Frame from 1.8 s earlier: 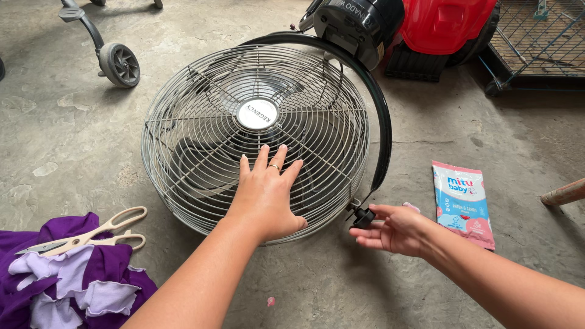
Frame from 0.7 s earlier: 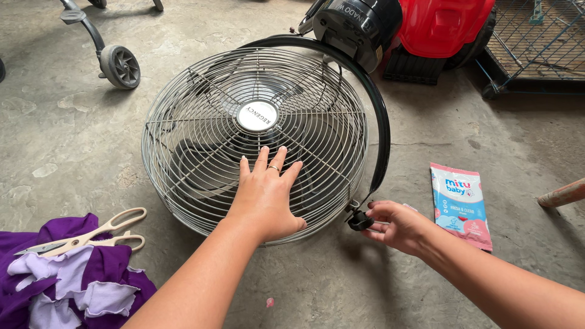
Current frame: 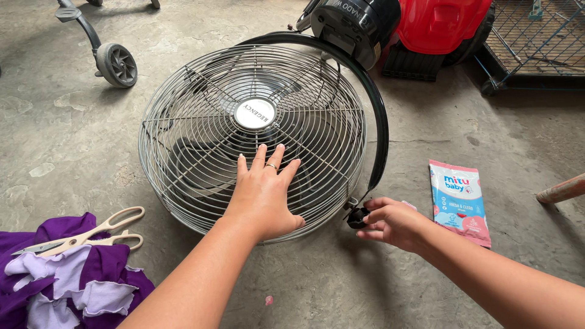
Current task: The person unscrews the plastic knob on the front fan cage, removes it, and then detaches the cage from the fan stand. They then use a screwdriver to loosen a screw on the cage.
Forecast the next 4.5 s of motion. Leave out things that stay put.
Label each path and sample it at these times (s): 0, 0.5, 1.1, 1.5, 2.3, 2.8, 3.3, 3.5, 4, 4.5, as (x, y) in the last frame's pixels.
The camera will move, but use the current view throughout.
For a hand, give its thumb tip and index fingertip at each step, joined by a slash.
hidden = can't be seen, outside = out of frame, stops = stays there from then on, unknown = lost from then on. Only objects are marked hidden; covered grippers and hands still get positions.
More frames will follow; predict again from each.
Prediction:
black plastic star knob: (358, 218) (367, 230) (430, 193) (421, 182) stops
left hand: (300, 224)/(297, 158) (300, 224)/(297, 159) (300, 224)/(297, 158) (301, 225)/(297, 159) (301, 227)/(296, 159) (296, 228)/(293, 160) (282, 211)/(279, 142) (267, 195)/(266, 131) (271, 204)/(268, 144) (274, 206)/(271, 145)
right hand: (367, 219)/(363, 206) (359, 242)/(363, 235) (422, 199)/(441, 193) (388, 198)/(384, 198) (361, 192)/(363, 195) (363, 208)/(356, 195) (357, 198)/(348, 182) (353, 186)/(344, 170) (351, 196)/(346, 182) (351, 199)/(350, 191)

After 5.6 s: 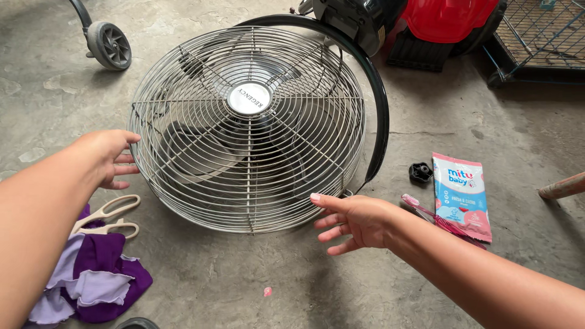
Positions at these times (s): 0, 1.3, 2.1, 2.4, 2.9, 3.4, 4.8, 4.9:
electric fan with wire cage: (250, 124) (272, 125) (289, 121) (286, 123) (280, 126) (281, 126) (294, 141) (292, 140)
left hand: (139, 137)/(138, 147) (234, 196)/(242, 212) (309, 178)/(308, 195) (299, 193)/(294, 209) (228, 168)/(212, 184) (184, 145)/(171, 146) (207, 166)/(191, 178) (206, 164)/(186, 173)
right hand: (312, 196)/(318, 215) (386, 124)/(384, 129) (380, 136)/(388, 156) (369, 152)/(399, 162) (369, 155)/(378, 175) (365, 163)/(366, 174) (395, 167)/(391, 176) (404, 164)/(397, 182)

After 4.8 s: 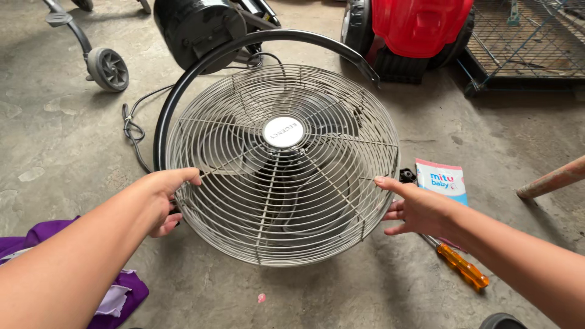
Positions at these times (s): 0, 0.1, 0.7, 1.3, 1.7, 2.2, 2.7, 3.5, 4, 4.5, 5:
electric fan with wire cage: (283, 157) (281, 157) (295, 158) (305, 143) (296, 144) (293, 142) (295, 141) (292, 141) (293, 143) (292, 144) (303, 142)
small black spacer: hidden hidden hidden (373, 112) (360, 114) (357, 110) (358, 113) (354, 110) (360, 109) hidden hidden
left hand: (199, 183)/(183, 196) (198, 182)/(178, 191) (318, 130)/(295, 96) (316, 131)/(298, 106) (308, 134)/(290, 109) stops
right hand: (380, 180)/(377, 188) (387, 176)/(383, 193) (410, 138)/(409, 135) (377, 118)/(380, 112) (370, 106)/(366, 114) (364, 106)/(364, 111) (365, 108)/(363, 113) (369, 103)/(360, 111) (367, 103)/(361, 112) (374, 127)/(363, 139) (373, 118)/(356, 130)

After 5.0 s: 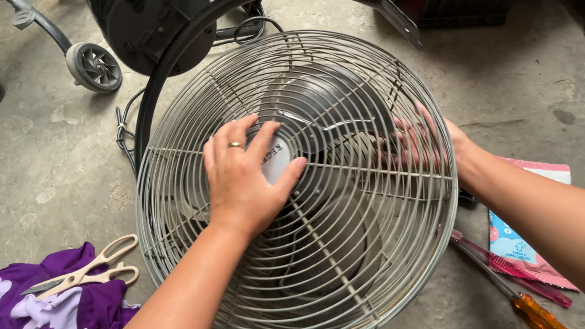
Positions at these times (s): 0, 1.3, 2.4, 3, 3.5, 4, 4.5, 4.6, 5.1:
electric fan with wire cage: (295, 179) (272, 188) (271, 188) (286, 192) (285, 176) (268, 194) (285, 178) (272, 201) (290, 194)
black plastic star knob: (466, 196) (457, 200) outside outside outside stops
left hand: (301, 164)/(274, 127) (291, 165)/(264, 133) (287, 165)/(266, 135) (225, 180)/(202, 149) (177, 223)/(176, 224) (183, 217)/(185, 213) (199, 211)/(188, 216) (203, 212)/(190, 218) (229, 207)/(227, 218)
right hand: (414, 104)/(388, 124) (451, 217)/(455, 190) outside (468, 154)/(481, 107) (321, 211)/(318, 154) (304, 230)/(301, 185) outside/(226, 294) outside/(231, 299) (358, 328)/(290, 257)

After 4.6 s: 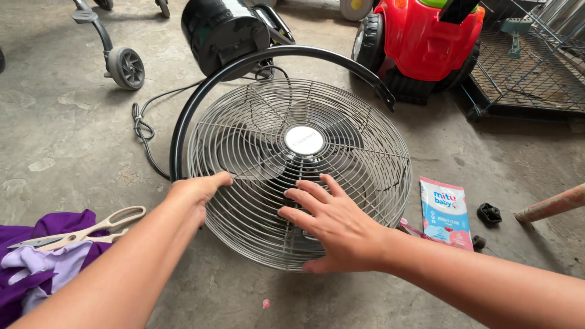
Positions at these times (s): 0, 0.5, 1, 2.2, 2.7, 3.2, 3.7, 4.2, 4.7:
electric fan with wire cage: (298, 166) (315, 159) (355, 143) stops
left hand: (229, 179)/(206, 189) (261, 170)/(247, 187) (302, 178)/(296, 183) (303, 235)/(298, 229) (306, 238)/(283, 224) (289, 227)/(287, 224) (300, 234)/(282, 222) (286, 221)/(291, 226) (300, 232)/(283, 218)
right hand: (309, 271)/(281, 211) (359, 240)/(321, 190) (429, 197)/(387, 163) (350, 228)/(331, 166) (348, 227)/(330, 168) (348, 229)/(331, 168) (349, 229)/(334, 169) (348, 230)/(330, 168) (348, 231)/(328, 168)

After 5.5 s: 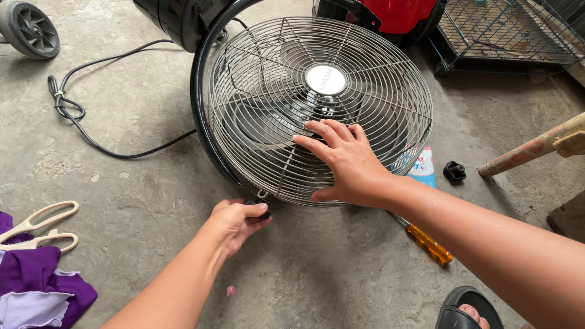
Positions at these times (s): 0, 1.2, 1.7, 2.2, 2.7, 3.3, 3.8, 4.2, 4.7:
black plastic star knob: (260, 211) (258, 204) (255, 203) stops
left hand: (263, 204)/(256, 200) (269, 204)/(242, 195) (256, 196)/(254, 193) (255, 194)/(248, 192) (241, 190)/(260, 205) (259, 201)/(252, 195) (244, 188)/(259, 203) (260, 200)/(257, 197) (245, 188)/(262, 203)
right hand: (317, 204)/(294, 138) (313, 203)/(295, 137) (309, 199)/(295, 136) (309, 200)/(295, 137) (308, 199)/(297, 136) (308, 199)/(296, 136) (308, 198)/(297, 136) (302, 185)/(300, 134) (314, 186)/(316, 137)

